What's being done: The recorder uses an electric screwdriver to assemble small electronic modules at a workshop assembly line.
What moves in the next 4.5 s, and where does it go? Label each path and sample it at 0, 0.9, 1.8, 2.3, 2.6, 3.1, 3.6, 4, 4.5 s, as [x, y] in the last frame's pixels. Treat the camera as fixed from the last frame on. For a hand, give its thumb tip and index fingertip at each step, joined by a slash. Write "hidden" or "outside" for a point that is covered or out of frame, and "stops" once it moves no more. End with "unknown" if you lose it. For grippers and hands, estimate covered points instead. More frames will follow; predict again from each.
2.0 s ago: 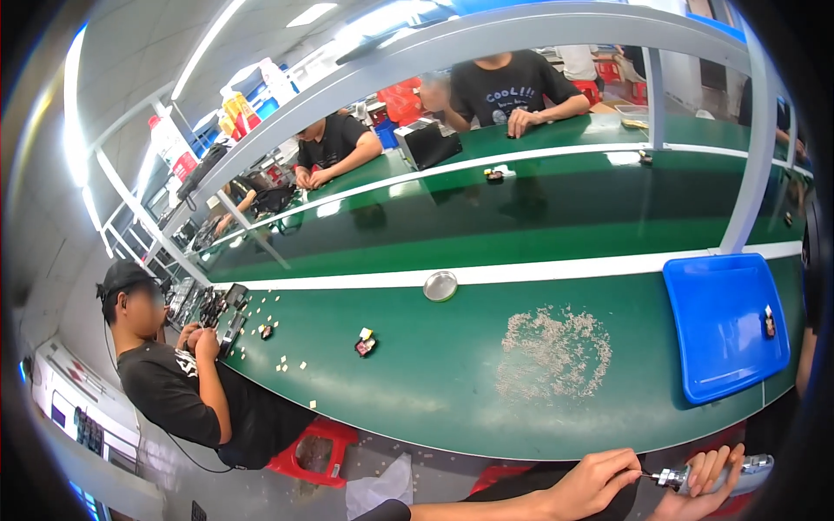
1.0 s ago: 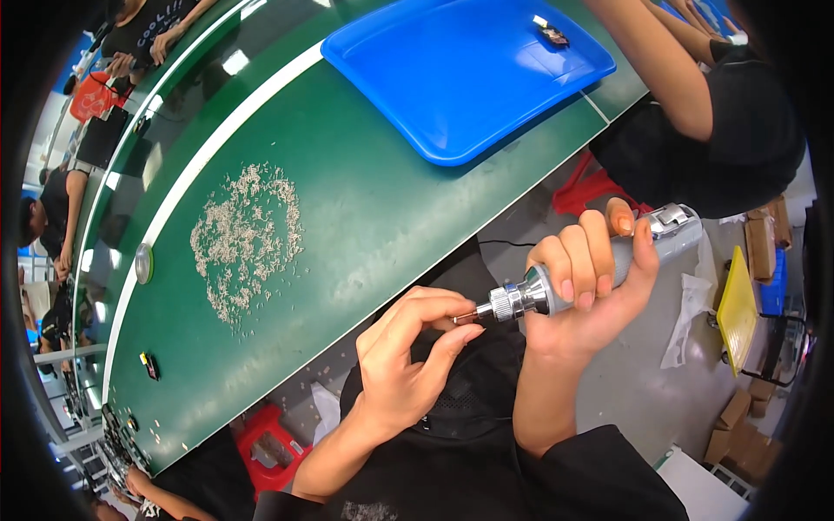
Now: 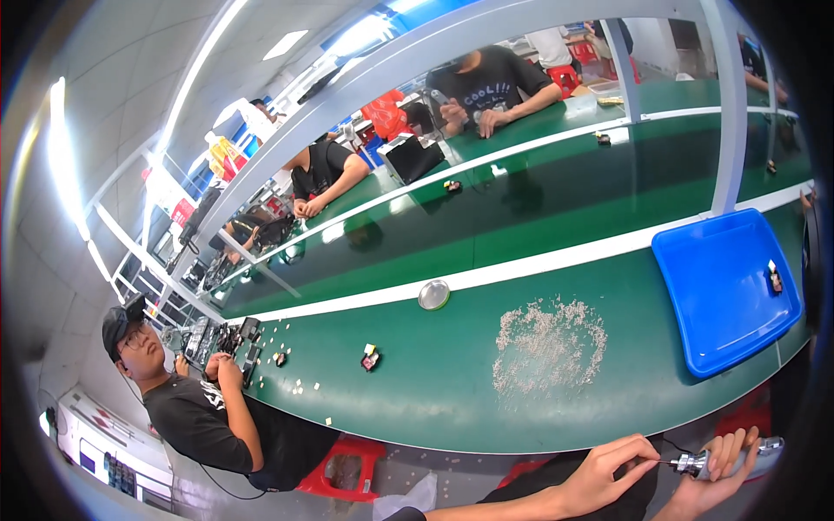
grey electric screwdriver: [730, 458] [720, 460] [720, 464] [723, 464] [724, 462] [748, 448] [747, 474] [744, 476] [733, 485]
left hand: [648, 465]/[652, 456] [636, 447]/[630, 463] [640, 452]/[632, 463] [641, 454]/[632, 462] [647, 459]/[635, 465] [666, 401]/[670, 400] [767, 296]/[775, 289] [764, 285]/[766, 261] [765, 285]/[767, 273]
right hand: [755, 439]/[751, 432] [756, 436]/[748, 439] [759, 449]/[745, 447] [760, 443]/[750, 442] [758, 442]/[749, 439] [763, 437]/[754, 439] [753, 462]/[748, 463] [750, 463]/[745, 464] [746, 466]/[740, 469]

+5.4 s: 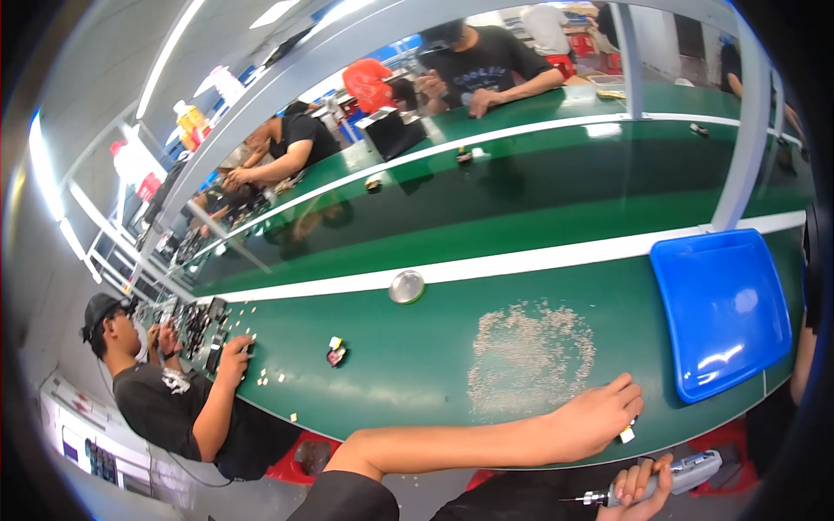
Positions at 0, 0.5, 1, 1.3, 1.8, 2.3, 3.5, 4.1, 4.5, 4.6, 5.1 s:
grey electric screwdriver: [658, 481] [650, 473] [665, 473] [718, 453] [712, 430] [703, 420] [696, 427] [702, 423] [700, 432] [703, 427] [722, 480]
small black electronic module with battery: [627, 429] [629, 432] [629, 444] [627, 452] [626, 451] [628, 455] [355, 367] stops
left hand: [617, 425]/[636, 408] [605, 441]/[628, 423] [600, 452]/[626, 432] [597, 456]/[620, 436] [593, 458]/[622, 437] [595, 460]/[624, 439] [487, 323]/[497, 305] [513, 300]/[515, 297] [545, 330]/[542, 328] [572, 369]/[570, 369] [621, 472]/[614, 476]
right hand: [670, 461]/[658, 466] [633, 464]/[625, 466] [654, 472]/[645, 473] [756, 444]/[725, 445] [754, 415]/[721, 414] [734, 405]/[705, 414] [713, 404]/[700, 410] [711, 409]/[696, 416] [697, 415]/[689, 418] [696, 413]/[690, 416] [723, 467]/[715, 470]

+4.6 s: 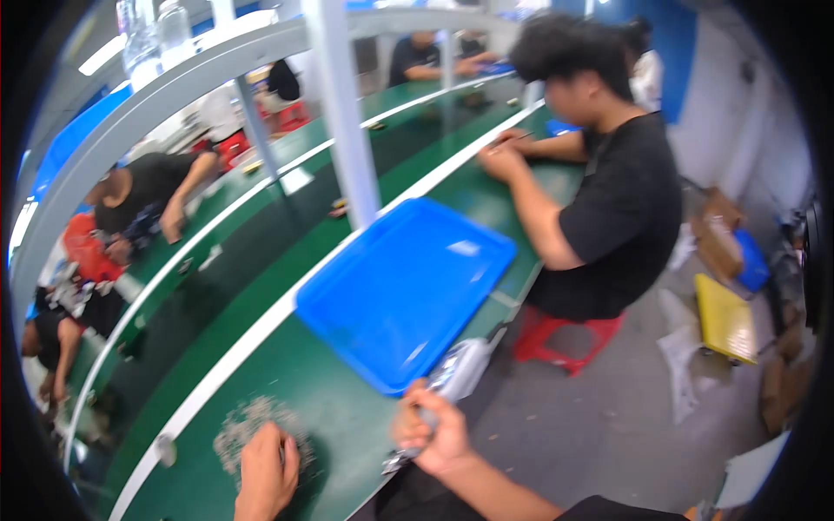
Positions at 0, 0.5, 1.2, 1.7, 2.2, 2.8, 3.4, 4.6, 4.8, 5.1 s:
grey electric screwdriver: [440, 397] [498, 424] [498, 433] [495, 437] [493, 440] [483, 441] [486, 437] [479, 442] [478, 440] [478, 447]
left hand: [285, 441]/[282, 442] [392, 483]/[393, 489] [387, 485]/[387, 487] [397, 484]/[400, 486] [405, 480]/[407, 482] [393, 481]/[394, 479] [394, 484]/[387, 483] [371, 471]/[390, 485] [372, 469]/[389, 485] [377, 465]/[389, 480]
right hand: [420, 395]/[413, 402] [485, 416]/[473, 427] [489, 418]/[476, 430] [508, 408]/[491, 421] [513, 416]/[492, 428] [513, 405]/[492, 418] [506, 410]/[485, 421] [506, 404]/[482, 418] [505, 403]/[481, 418] [496, 420]/[473, 432]

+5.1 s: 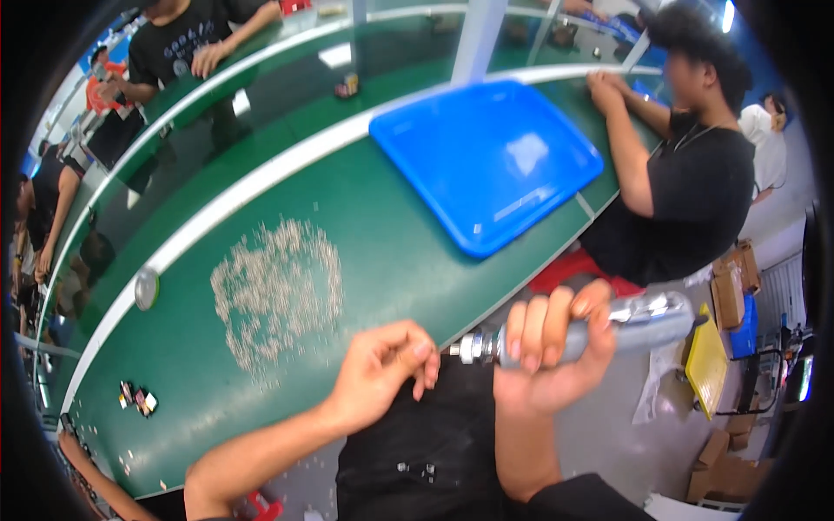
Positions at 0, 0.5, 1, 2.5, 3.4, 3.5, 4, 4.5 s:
grey electric screwdriver: [584, 333] [589, 336] [546, 286] [513, 356] [570, 318] [568, 301] [540, 289] [509, 281]
small black electronic module with battery: [347, 87] [347, 87] [347, 87] [443, 297] [457, 324] [456, 330] [451, 327] [451, 335]
left hand: [427, 339]/[432, 363] [442, 362]/[444, 375] [331, 161]/[328, 153] [414, 314]/[423, 294] [423, 366]/[438, 333] [421, 371]/[437, 337] [430, 366]/[436, 336] [426, 372]/[438, 345]
right hand: [611, 305]/[586, 312] [607, 306]/[589, 318] [557, 256]/[539, 265] [511, 339]/[496, 354] [587, 305]/[563, 319] [624, 262]/[588, 284] [591, 243]/[546, 267] [537, 262]/[508, 283]

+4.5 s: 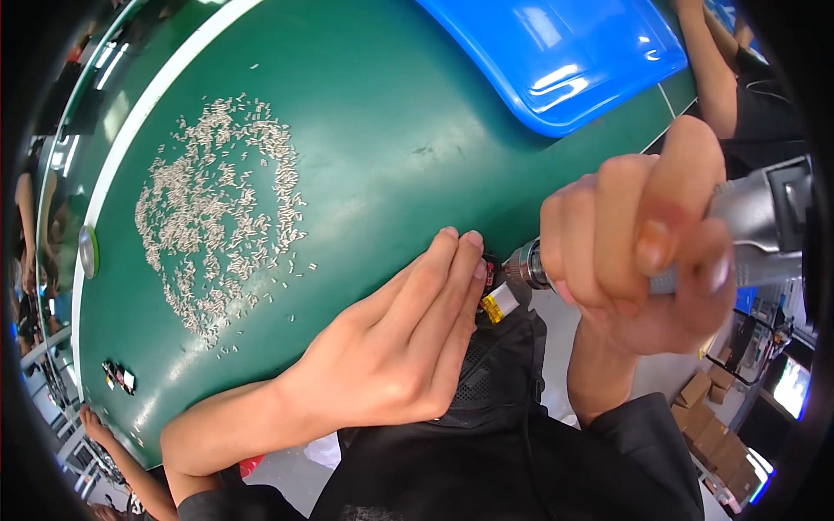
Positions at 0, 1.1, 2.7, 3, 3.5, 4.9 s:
grey electric screwdriver: [678, 247] [582, 206] [627, 351] [633, 355] [634, 360] [640, 359]
small black electronic module with battery: [490, 283] [106, 390] hidden hidden hidden hidden
left hand: [437, 313]/[459, 276] [152, 278]/[141, 262] [362, 381]/[383, 380] [384, 386]/[401, 382] [391, 393]/[406, 382] [423, 391]/[423, 388]
right hand: [762, 242]/[668, 246] [608, 157]/[587, 168] [718, 284]/[698, 316] [726, 298]/[704, 331] [735, 307]/[712, 342] [727, 304]/[709, 332]

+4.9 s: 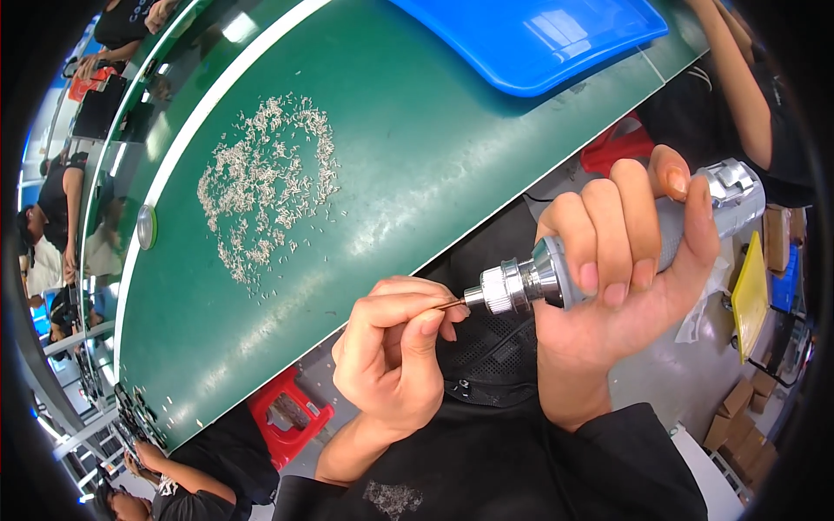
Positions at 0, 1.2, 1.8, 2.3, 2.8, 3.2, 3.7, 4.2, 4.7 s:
grey electric screwdriver: [625, 245] [569, 137] [587, 154] [586, 157] [611, 164] [569, 223] [549, 248] [569, 248] [548, 240]
small black electronic module with battery: hidden outside outside outside [406, 172] [417, 200] [417, 188] [431, 195] [436, 198]
left hand: [428, 303]/[429, 302] [425, 373]/[422, 360] [523, 18]/outside outside [389, 200]/[409, 149] [408, 236]/[403, 210] [394, 210]/[388, 193] [402, 199]/[421, 175] [403, 199]/[422, 178]
right hand: [706, 180]/[682, 192] [566, 110]/[552, 124] [569, 118]/[555, 128] [554, 131]/[541, 145] [611, 130]/[590, 140] [581, 199]/[558, 212] [558, 218]/[535, 234] [558, 229]/[541, 240] [528, 233]/[510, 253]

